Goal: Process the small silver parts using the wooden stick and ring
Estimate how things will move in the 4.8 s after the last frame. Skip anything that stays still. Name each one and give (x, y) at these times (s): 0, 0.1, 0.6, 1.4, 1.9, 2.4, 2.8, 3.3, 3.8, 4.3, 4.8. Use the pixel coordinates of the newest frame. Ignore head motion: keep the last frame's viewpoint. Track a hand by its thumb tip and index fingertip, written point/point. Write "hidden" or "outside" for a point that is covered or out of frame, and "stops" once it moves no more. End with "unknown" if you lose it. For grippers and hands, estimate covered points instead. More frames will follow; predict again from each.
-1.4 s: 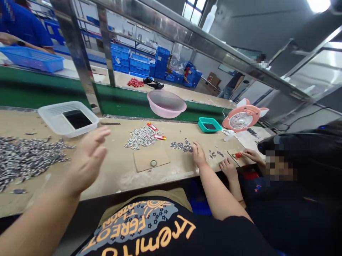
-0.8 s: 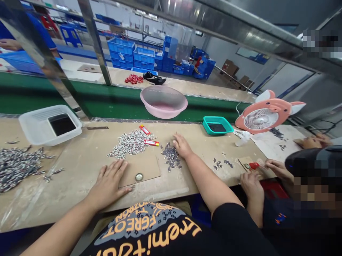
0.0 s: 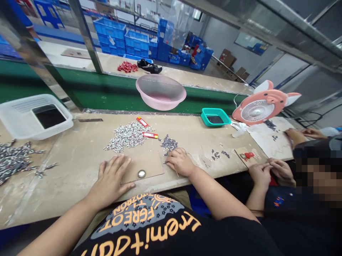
thin wooden stick: (176, 170) (174, 170) (164, 179) (159, 171) (157, 176) (157, 181) (156, 174) (156, 180) (155, 177) (151, 152) (149, 148)
dark gray oval part: hidden hidden (153, 172) (131, 179) (132, 180) (132, 180) (132, 181) (133, 181) (133, 182) (123, 179) (122, 178)
left hand: (132, 181)/(130, 160) (132, 181)/(130, 162) (150, 177)/(152, 171) (129, 177)/(129, 179) (131, 178)/(131, 179) (130, 178)/(130, 180) (130, 178)/(130, 180) (131, 179)/(131, 181) (132, 180)/(133, 182) (120, 177)/(122, 180) (119, 176)/(121, 179)
right hand: (167, 164)/(167, 162) (166, 162)/(167, 161) (156, 173)/(155, 174) (151, 172)/(146, 175) (147, 177)/(140, 180) (145, 182)/(139, 184) (146, 175)/(144, 178) (145, 179)/(139, 183) (144, 180)/(137, 184) (145, 145)/(144, 145) (143, 143)/(145, 142)

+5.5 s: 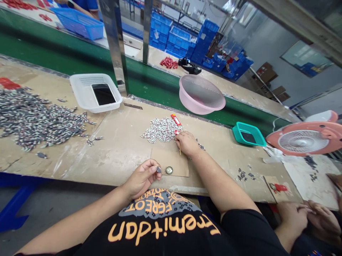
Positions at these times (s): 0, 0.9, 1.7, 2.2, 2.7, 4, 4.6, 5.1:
thin wooden stick: (180, 146) (176, 147) (178, 182) (183, 179) (221, 166) (194, 194) (189, 178) (195, 175)
dark gray oval part: (159, 170) (158, 169) (163, 176) (163, 181) (128, 152) (118, 145) stops
dark gray oval part: hidden hidden hidden hidden hidden (177, 181) (164, 178) (164, 176)
left hand: (157, 167)/(157, 169) (156, 167)/(157, 168) (162, 176)/(163, 175) (161, 179)/(158, 173) (128, 153)/(128, 150) (178, 181)/(175, 180) (164, 176)/(162, 174) (163, 174)/(162, 174)
right hand: (177, 141)/(176, 141) (175, 142)/(174, 142) (167, 176)/(169, 176) (167, 182)/(171, 177) (214, 162)/(212, 161) (180, 183)/(179, 180) (180, 175)/(175, 173) (185, 172)/(178, 174)

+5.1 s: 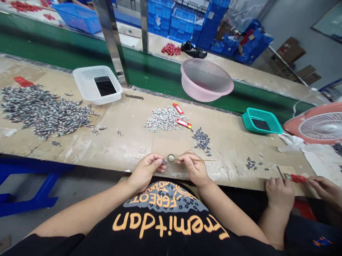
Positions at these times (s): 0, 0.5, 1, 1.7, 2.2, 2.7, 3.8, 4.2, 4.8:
thin wooden stick: (195, 161) (191, 165) (189, 161) (193, 167) (201, 161) (183, 136) (180, 171) (210, 164) (180, 177)
dark gray oval part: (164, 162) (164, 163) (164, 163) (165, 164) (166, 165) (165, 165) (163, 167) (126, 144) (164, 167)
left hand: (163, 160)/(163, 160) (163, 161)/(163, 162) (163, 160)/(162, 161) (164, 161)/(164, 163) (165, 162)/(164, 164) (164, 162)/(163, 164) (165, 169)/(164, 165) (130, 142)/(130, 141) (161, 166)/(163, 165)
right hand: (185, 158)/(178, 160) (179, 163)/(172, 166) (179, 159)/(176, 162) (179, 164)/(173, 168) (189, 151)/(182, 150) (180, 130)/(183, 130) (165, 172)/(167, 169) (208, 157)/(207, 155) (166, 168)/(166, 167)

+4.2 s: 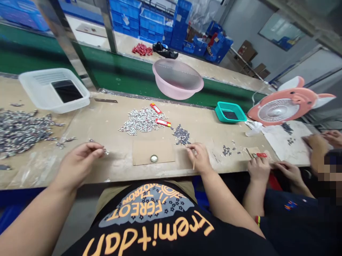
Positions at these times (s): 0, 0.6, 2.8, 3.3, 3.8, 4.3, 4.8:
thin wooden stick: (194, 158) (164, 176) (197, 156) (193, 161) (212, 180) (191, 193) (175, 161)
dark gray oval part: (105, 151) (149, 167) (80, 126) stops
dark gray oval part: hidden hidden hidden hidden (201, 170) (169, 183) (149, 164)
left hand: (109, 149)/(109, 148) (145, 169)/(147, 167) (82, 139)/(84, 136) (161, 189)/(160, 190) unknown
right hand: (191, 152)/(190, 151) (150, 170)/(150, 168) (194, 152)/(193, 150) (192, 153)/(188, 152) (203, 172)/(197, 168) (170, 185)/(173, 182) (171, 162)/(166, 161)

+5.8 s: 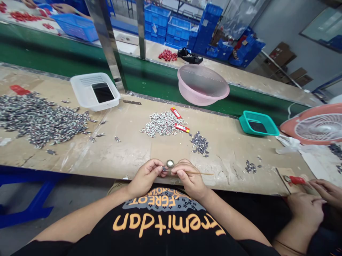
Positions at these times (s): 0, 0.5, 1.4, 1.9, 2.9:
thin wooden stick: (192, 173) (194, 170) (191, 172) (192, 171) (180, 160)
right hand: (179, 171)/(172, 172) (180, 167)/(175, 169) (176, 170)/(171, 172) (178, 169)/(172, 172) (167, 151)/(167, 152)

